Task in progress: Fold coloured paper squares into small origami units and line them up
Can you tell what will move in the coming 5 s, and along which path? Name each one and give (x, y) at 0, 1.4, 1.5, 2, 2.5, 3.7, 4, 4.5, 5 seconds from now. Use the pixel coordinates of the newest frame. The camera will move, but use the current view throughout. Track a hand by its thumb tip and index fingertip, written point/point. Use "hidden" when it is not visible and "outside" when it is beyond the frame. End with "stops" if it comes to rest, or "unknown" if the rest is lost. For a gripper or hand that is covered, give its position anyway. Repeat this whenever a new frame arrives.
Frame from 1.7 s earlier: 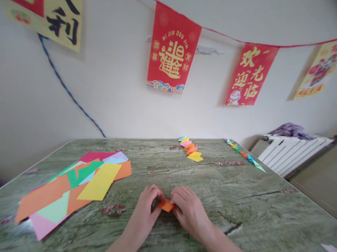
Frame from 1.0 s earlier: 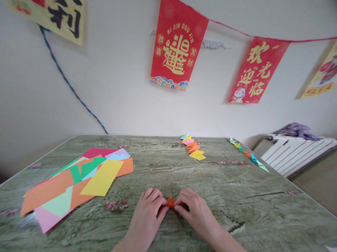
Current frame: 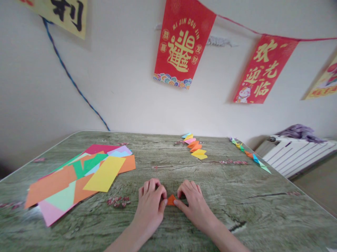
small orange origami piece: (171, 200) (172, 191) (172, 193) (171, 195) (174, 198) (174, 203) (172, 204) (173, 207) (175, 209)
left hand: (160, 199)/(165, 200) (173, 195)/(176, 196) (173, 196)/(177, 199) (174, 198)/(177, 199) (173, 198)/(176, 192) (179, 207)/(174, 211) (178, 208)/(172, 219) (168, 212)/(171, 202) (167, 208)/(168, 214)
right hand: (177, 199)/(179, 200) (174, 197)/(172, 192) (173, 200)/(172, 194) (174, 206)/(170, 196) (178, 201)/(170, 192) (174, 197)/(177, 202) (172, 201)/(174, 203) (175, 204)/(172, 201) (182, 209)/(179, 213)

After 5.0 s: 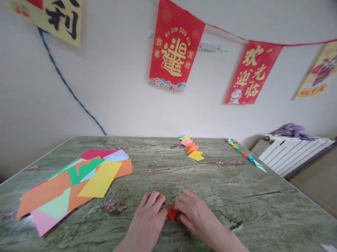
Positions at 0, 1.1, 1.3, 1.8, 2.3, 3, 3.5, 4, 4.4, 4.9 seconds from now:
small orange origami piece: (172, 213) (171, 213) (171, 213) (170, 213) (167, 214) (168, 207) (169, 200) stops
left hand: (163, 212)/(165, 218) (161, 208)/(165, 206) (161, 209)/(165, 202) (162, 209)/(167, 199) (160, 211)/(170, 211) (171, 207)/(168, 206) (168, 205)/(167, 209) (168, 203)/(164, 210) (169, 203)/(163, 208) (170, 202)/(169, 202)
right hand: (178, 213)/(176, 217) (179, 208)/(175, 208) (178, 206)/(174, 202) (178, 207)/(174, 203) (173, 212)/(172, 205) (173, 207)/(169, 211) (169, 206)/(170, 209) (171, 203)/(173, 209) (172, 201)/(174, 201) (171, 202)/(176, 203)

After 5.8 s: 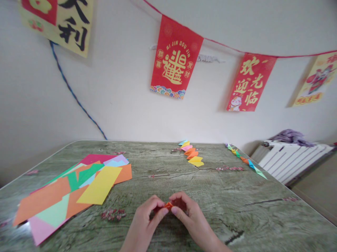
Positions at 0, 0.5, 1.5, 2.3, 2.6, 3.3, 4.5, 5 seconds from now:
left hand: (167, 207)/(165, 216) (171, 212)/(168, 216) (168, 206)/(167, 215) (166, 206)/(164, 197) (167, 207)/(167, 212) (171, 211)/(172, 220) (166, 206)/(167, 216) (166, 206)/(167, 218)
right hand: (170, 208)/(170, 206) (173, 210)/(172, 211) (172, 208)/(172, 212) (177, 202)/(179, 206) (177, 207)/(178, 209) (175, 210)/(176, 216) (177, 211)/(171, 219) (174, 213)/(169, 219)

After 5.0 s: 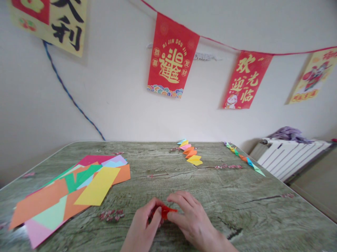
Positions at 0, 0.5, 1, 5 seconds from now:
small orange origami piece: (166, 212) (166, 213) (167, 215) (191, 139)
left hand: (164, 206)/(166, 218) (166, 207)/(168, 216) (163, 205)/(165, 211) (127, 194)/(131, 180)
right hand: (172, 213)/(167, 219) (173, 209)/(169, 210) (177, 203)/(174, 203) (183, 201)/(181, 202)

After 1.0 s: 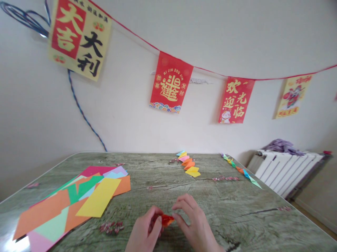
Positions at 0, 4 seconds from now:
small orange origami piece: (166, 220) (189, 151)
left hand: (162, 215)/(165, 222) (128, 205)/(132, 190)
right hand: (176, 213)/(173, 213) (181, 212)/(180, 214)

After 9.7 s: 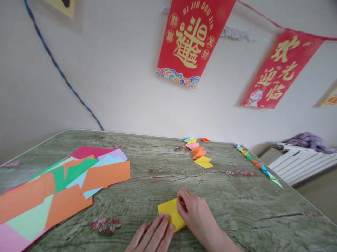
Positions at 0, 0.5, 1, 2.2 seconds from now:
right hand: (182, 201)/(179, 204) (182, 201)/(179, 204) (181, 202)/(176, 199) (179, 214)/(175, 206)

